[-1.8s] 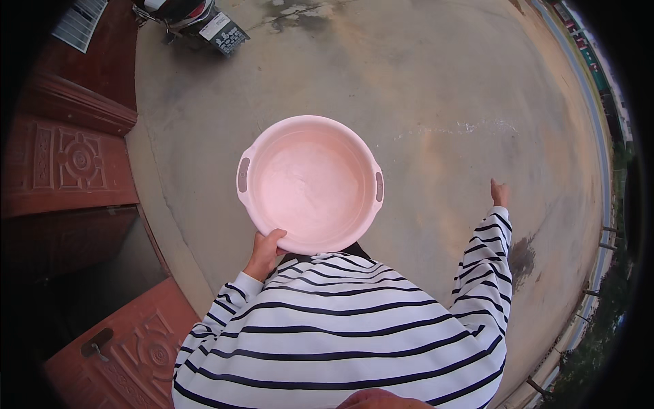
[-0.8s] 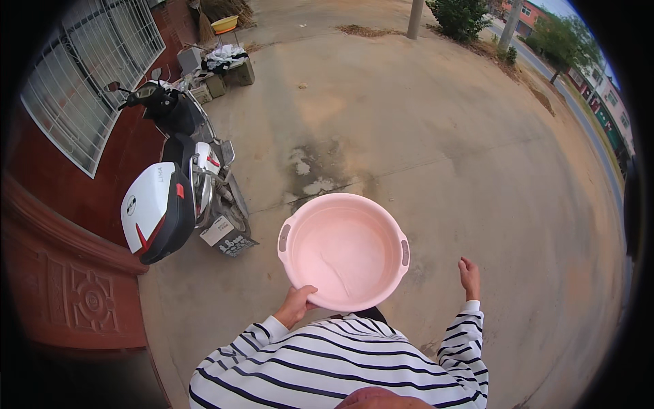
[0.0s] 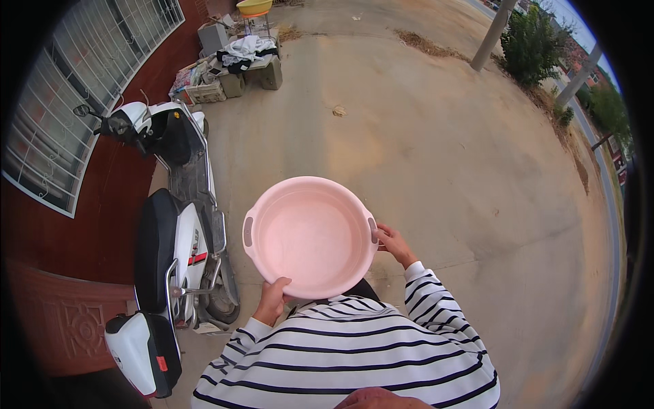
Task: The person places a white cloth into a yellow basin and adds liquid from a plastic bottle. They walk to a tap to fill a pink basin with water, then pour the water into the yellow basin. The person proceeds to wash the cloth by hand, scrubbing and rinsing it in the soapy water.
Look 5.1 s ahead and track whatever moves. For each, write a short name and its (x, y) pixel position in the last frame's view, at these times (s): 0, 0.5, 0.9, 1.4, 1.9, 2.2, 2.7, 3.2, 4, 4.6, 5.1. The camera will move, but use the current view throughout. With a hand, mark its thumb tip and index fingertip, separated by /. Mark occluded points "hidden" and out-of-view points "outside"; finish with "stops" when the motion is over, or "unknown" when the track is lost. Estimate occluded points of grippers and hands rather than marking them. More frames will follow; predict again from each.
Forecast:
pink plastic basin: (310, 237) (301, 108) (292, 56) (281, 17) (257, 5) outside outside outside outside outside outside
yellow plastic basin: (254, 6) (254, 6) (254, 6) (254, 6) (254, 6) (250, 8) (253, 5) (253, 2) outside stops
left hand: (288, 280)/(288, 271) (280, 129)/(279, 132) (274, 64)/(274, 70) (268, 22)/(267, 28) (253, 5)/(249, 10) outside/(235, 2) outside outside outside outside outside
right hand: (378, 230)/(375, 226) (342, 100)/(341, 106) (324, 53)/(324, 56) (307, 11)/(306, 16) outside/(280, 3) outside/(269, 1) outside/(270, 2) outside stops

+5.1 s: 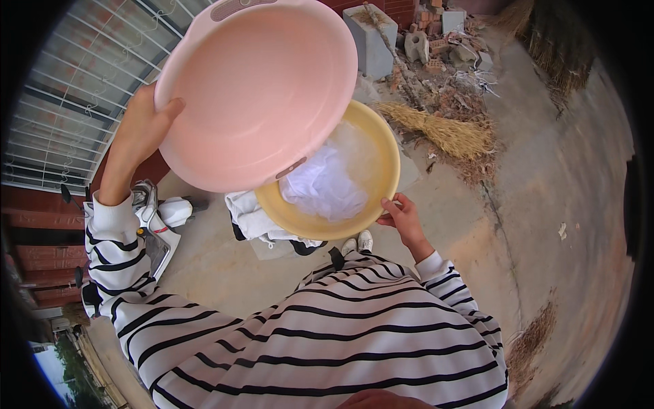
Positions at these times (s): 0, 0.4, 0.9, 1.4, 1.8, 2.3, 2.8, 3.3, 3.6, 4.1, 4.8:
pink plastic basin: (257, 94) (253, 95) (318, 85) (503, 212) (499, 242) (502, 241) (501, 247) (502, 243) (504, 244) (506, 236) (503, 233)
left hand: (180, 100)/(176, 97) (176, 102)/(175, 98) (229, 129)/(236, 116) (455, 235)/(453, 224) (460, 254)/(460, 248) (465, 250)/(463, 243) (461, 254)/(461, 247) (461, 255)/(461, 246) (462, 261)/(462, 251) (465, 249)/(464, 246) (462, 249)/(461, 246)
right hand: (384, 200)/(384, 200) (390, 199)/(389, 200) (476, 202)/(474, 190) (504, 201)/(516, 196) (488, 213)/(501, 208) (499, 227)/(513, 224) (507, 207)/(500, 209) (512, 206)/(505, 212) (509, 200)/(504, 206) (518, 203)/(512, 207) (502, 185)/(499, 193)

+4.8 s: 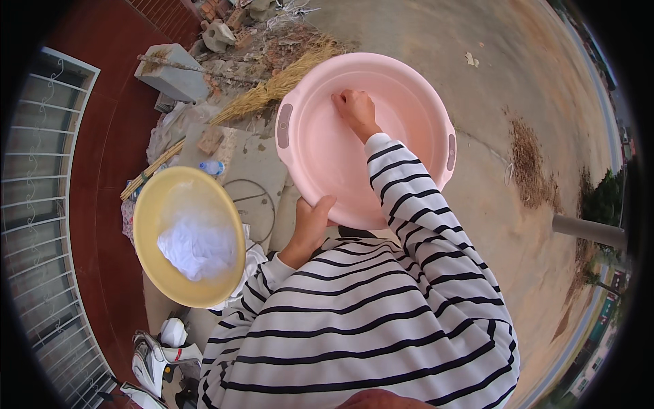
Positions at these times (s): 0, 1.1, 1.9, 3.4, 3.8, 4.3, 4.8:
pink plastic basin: (365, 141) (320, 155) (352, 153) (375, 109) (369, 85) (390, 78) (408, 75)
left hand: (333, 196)/(335, 190) (313, 203)/(315, 196) (312, 189)/(311, 179) (310, 114)/(305, 112) (306, 101)/(301, 102) (295, 114)/(290, 113) (307, 118)/(302, 114)
right hand: (337, 95)/(344, 103) (376, 108)/(369, 120) (376, 125)/(378, 131) (365, 176)/(357, 169) (398, 165)/(398, 143) (405, 159)/(406, 134) (412, 134)/(406, 140)

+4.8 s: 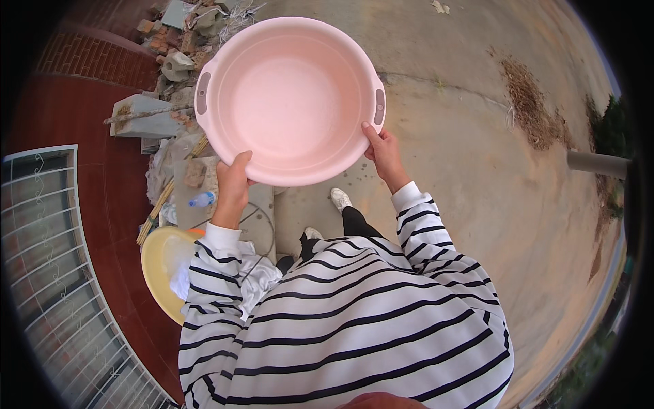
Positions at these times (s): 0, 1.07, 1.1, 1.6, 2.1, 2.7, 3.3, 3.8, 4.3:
pink plastic basin: (290, 101) (298, 128) (293, 126) (349, 83) (280, 60) (200, 198) (173, 223) stops
yellow plastic basin: (176, 272) (176, 272) (176, 272) (176, 272) (176, 272) (176, 272) (176, 272) (187, 292) (193, 288)
left hand: (247, 152)/(246, 145) (270, 175)/(270, 169) (268, 174)/(268, 168) (298, 95)/(289, 74) (271, 108)/(256, 79) (283, 222)/(283, 219) (291, 335)/(296, 328) (216, 323)/(221, 316) (200, 332)/(196, 333)
right hand: (366, 126)/(363, 133) (283, 171)/(278, 171) (291, 176)/(287, 175) (392, 148)/(389, 146) (389, 143)/(400, 132) (320, 147)/(325, 146) (279, 184)/(291, 182) (169, 192)/(177, 189) (172, 237)/(166, 227)

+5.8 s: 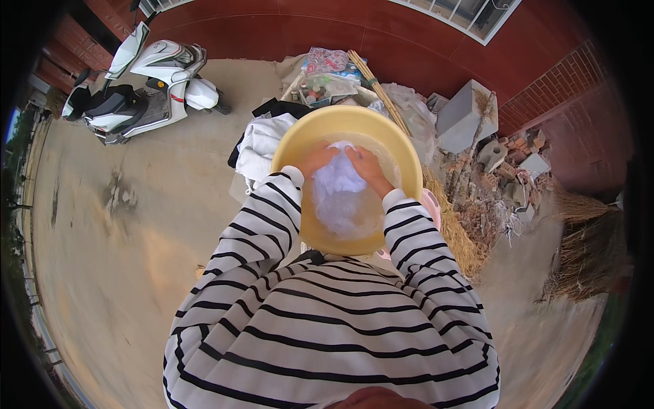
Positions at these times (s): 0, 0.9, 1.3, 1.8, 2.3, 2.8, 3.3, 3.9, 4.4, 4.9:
small white cloth: (339, 180) (348, 183) (345, 168) (358, 162) (334, 173) (347, 170) (340, 188) (343, 184) (342, 187) (348, 187)
left hand: (334, 149)/(332, 154) (338, 163)/(335, 155) (326, 160)/(329, 152) (333, 169)/(328, 146) (317, 154)/(326, 146) (290, 156)/(295, 146) (341, 184)/(340, 157) (340, 149)/(335, 150) (334, 181)/(333, 157) (340, 170)/(337, 168)
right hand: (350, 150)/(352, 154) (354, 160)/(358, 165) (374, 162)/(371, 171) (383, 115)/(366, 117) (352, 171)/(351, 168) (423, 159)/(414, 163) (349, 180)/(356, 165) (351, 153)/(353, 157) (354, 184)/(364, 166) (358, 166)/(361, 169)

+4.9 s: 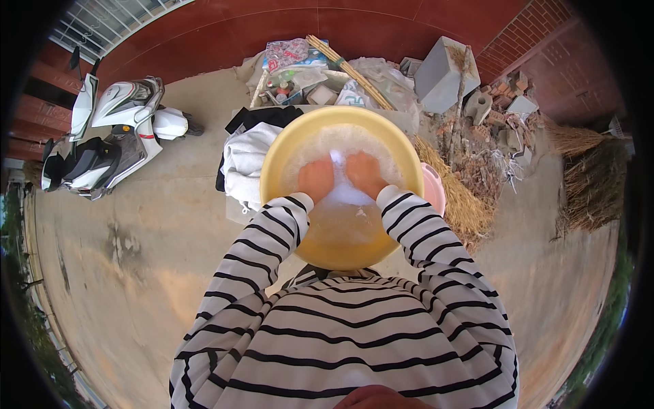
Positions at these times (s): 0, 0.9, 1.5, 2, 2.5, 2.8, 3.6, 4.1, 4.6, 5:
left hand: (329, 171)/(325, 170) (338, 181)/(335, 165) (319, 152)/(314, 153) (341, 187)/(335, 170) (339, 159)/(335, 162) (324, 164)/(315, 157) (321, 149)/(319, 154) (337, 188)/(332, 168) (336, 168)/(332, 168) (328, 178)/(318, 161)
right hand: (346, 163)/(350, 163) (352, 179)/(354, 173) (371, 163)/(372, 171) (355, 188)/(357, 167) (352, 159)/(357, 163) (371, 171)/(373, 167) (349, 160)/(352, 164) (353, 187)/(359, 168) (348, 162)/(352, 165) (363, 173)/(368, 166)

